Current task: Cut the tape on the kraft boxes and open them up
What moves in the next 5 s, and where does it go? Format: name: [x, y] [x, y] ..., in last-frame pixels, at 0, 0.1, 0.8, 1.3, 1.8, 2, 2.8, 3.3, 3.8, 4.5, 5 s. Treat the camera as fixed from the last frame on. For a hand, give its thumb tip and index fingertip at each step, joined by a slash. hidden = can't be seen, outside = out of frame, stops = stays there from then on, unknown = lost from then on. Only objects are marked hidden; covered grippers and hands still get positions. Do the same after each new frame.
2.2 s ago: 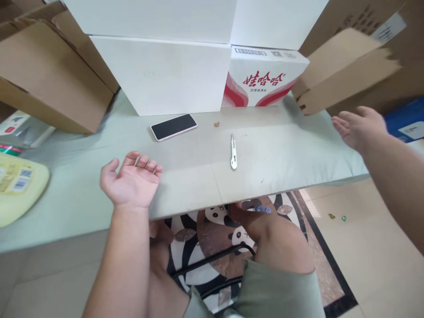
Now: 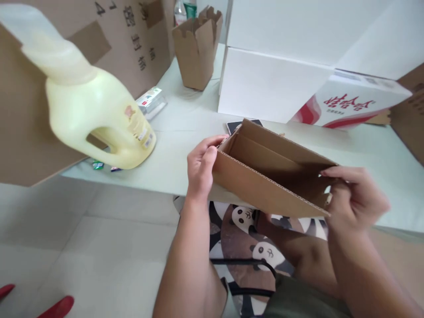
small kraft box: [272, 172] [269, 170] [259, 173] [259, 174] [257, 172] [258, 170] [257, 177] [260, 177] [246, 136] [256, 146] [268, 160]
left hand: [210, 143]/[222, 139] [226, 144]/[235, 139] [269, 143]/[253, 140] [260, 146]/[255, 135] [259, 146]/[253, 137] [260, 147]/[255, 143] [261, 150]/[253, 153] [251, 148]/[253, 147] [232, 144]/[232, 148] [241, 146]/[242, 155] [260, 158]/[253, 157]
right hand: [337, 176]/[317, 172] [325, 176]/[320, 164] [338, 185]/[327, 177] [326, 188]/[318, 180] [342, 184]/[322, 176] [335, 184]/[327, 166] [329, 181]/[323, 177] [338, 187]/[320, 175] [310, 188]/[296, 160] [314, 199]/[315, 169] [309, 201]/[321, 176]

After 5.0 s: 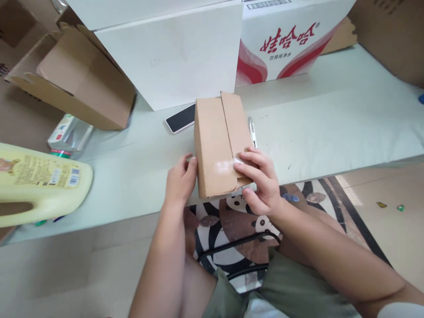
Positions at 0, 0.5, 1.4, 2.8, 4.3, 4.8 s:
small kraft box: [222, 146] [209, 149] [208, 147] [219, 140] [226, 142] [221, 142]
white utility knife: [252, 133] [252, 133] [253, 142] [304, 182] hidden hidden
left hand: [195, 156]/[195, 154] [181, 167]/[190, 146] [181, 167]/[186, 147] [204, 166]/[200, 145] [212, 165]/[209, 146] [206, 166]/[204, 146]
right hand: [241, 193]/[234, 166] [245, 196]/[231, 175] [253, 158]/[248, 147] [280, 200]/[271, 200] unknown

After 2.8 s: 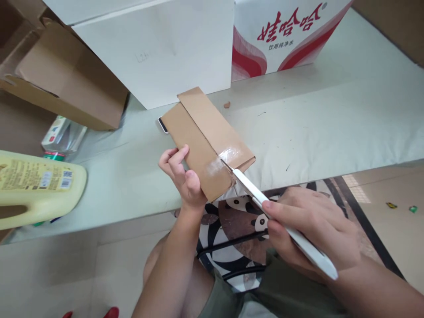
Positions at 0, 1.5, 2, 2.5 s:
small kraft box: [207, 143] [214, 145] [209, 146] [195, 143]
white utility knife: [278, 216] hidden hidden [256, 142]
left hand: [190, 172]/[187, 149] [198, 171]/[197, 149] [192, 173]/[191, 150] [164, 163]/[169, 152]

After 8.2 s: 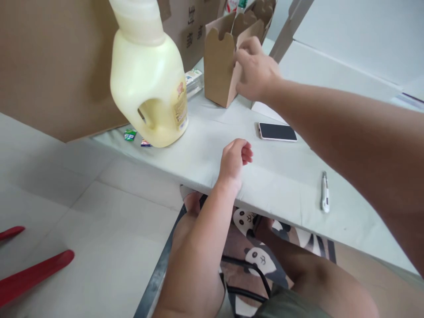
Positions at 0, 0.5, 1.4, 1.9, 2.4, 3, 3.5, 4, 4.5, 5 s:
small kraft box: [224, 64] [236, 72] [306, 179] [300, 172] [297, 177] [272, 144] [292, 147] [300, 152] [301, 168] [276, 186]
left hand: [245, 142]/[248, 150] [245, 140]/[247, 147] [273, 140]/[264, 126] [303, 143]/[280, 142] unknown
right hand: [241, 85]/[232, 62] [245, 82]/[252, 51] [367, 221]/[357, 220] [352, 201]/[389, 192] [361, 216]/[353, 201] [344, 197]/[333, 179] [337, 205]/[351, 178] [351, 211]/[358, 185] [357, 208]/[349, 192] [366, 217]/[344, 208]

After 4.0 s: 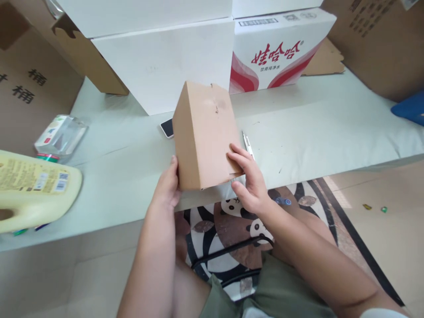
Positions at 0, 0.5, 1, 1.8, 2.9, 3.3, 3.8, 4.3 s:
small kraft box: [205, 135] [213, 150] [188, 187] [195, 185] [202, 179] [202, 178] [205, 178] [184, 173]
white utility knife: [248, 146] [248, 146] [248, 146] [236, 143] [215, 171] [210, 172] [271, 134] [237, 146]
left hand: [176, 151]/[190, 156] [190, 158]/[192, 157] [160, 156]/[152, 145] [160, 160]/[155, 150] [172, 160]/[168, 149] [173, 162]/[168, 152] [166, 162]/[162, 153] [144, 160]/[140, 150]
right hand: [230, 183]/[224, 154] [236, 176]/[223, 164] [231, 187]/[219, 186] [241, 156]/[233, 145] [210, 180]/[201, 170] [205, 180]/[198, 174] [263, 157]/[262, 143] [237, 160]/[237, 149]

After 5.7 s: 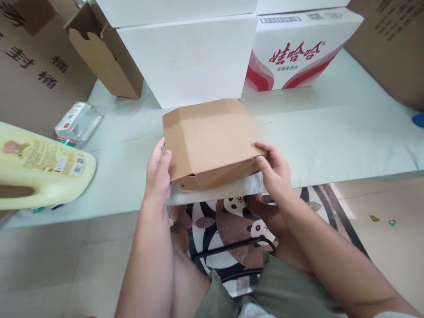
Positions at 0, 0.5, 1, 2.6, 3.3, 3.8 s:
small kraft box: [212, 144] [210, 167] [191, 153] [383, 44] [333, 65] [333, 65]
right hand: [254, 156]/[255, 144] [274, 154]/[270, 153] [258, 151]/[264, 142] [355, 111]/[361, 105] [304, 145]/[299, 139] [177, 126]/[171, 125]

